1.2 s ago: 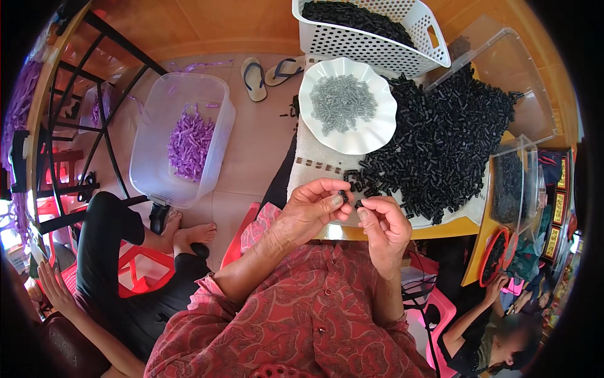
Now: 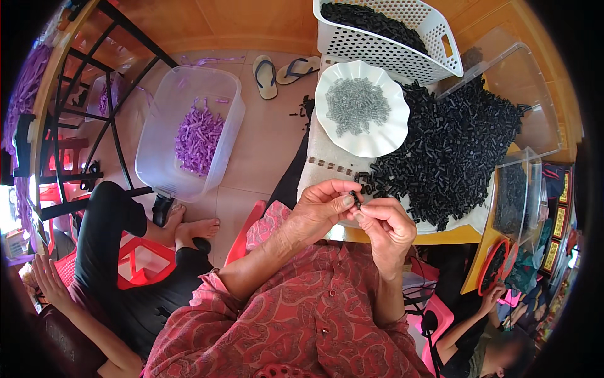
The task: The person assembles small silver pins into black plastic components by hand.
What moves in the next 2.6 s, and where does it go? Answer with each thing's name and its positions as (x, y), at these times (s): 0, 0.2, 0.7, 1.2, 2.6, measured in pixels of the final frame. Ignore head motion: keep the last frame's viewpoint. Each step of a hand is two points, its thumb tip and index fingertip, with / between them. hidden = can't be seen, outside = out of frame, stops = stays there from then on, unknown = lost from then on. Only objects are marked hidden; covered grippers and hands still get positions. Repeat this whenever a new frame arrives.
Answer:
right hand: (361, 214)/(364, 209) (361, 213)/(364, 209) (362, 214)/(364, 210) (360, 213)/(362, 210) (350, 217)/(361, 194)

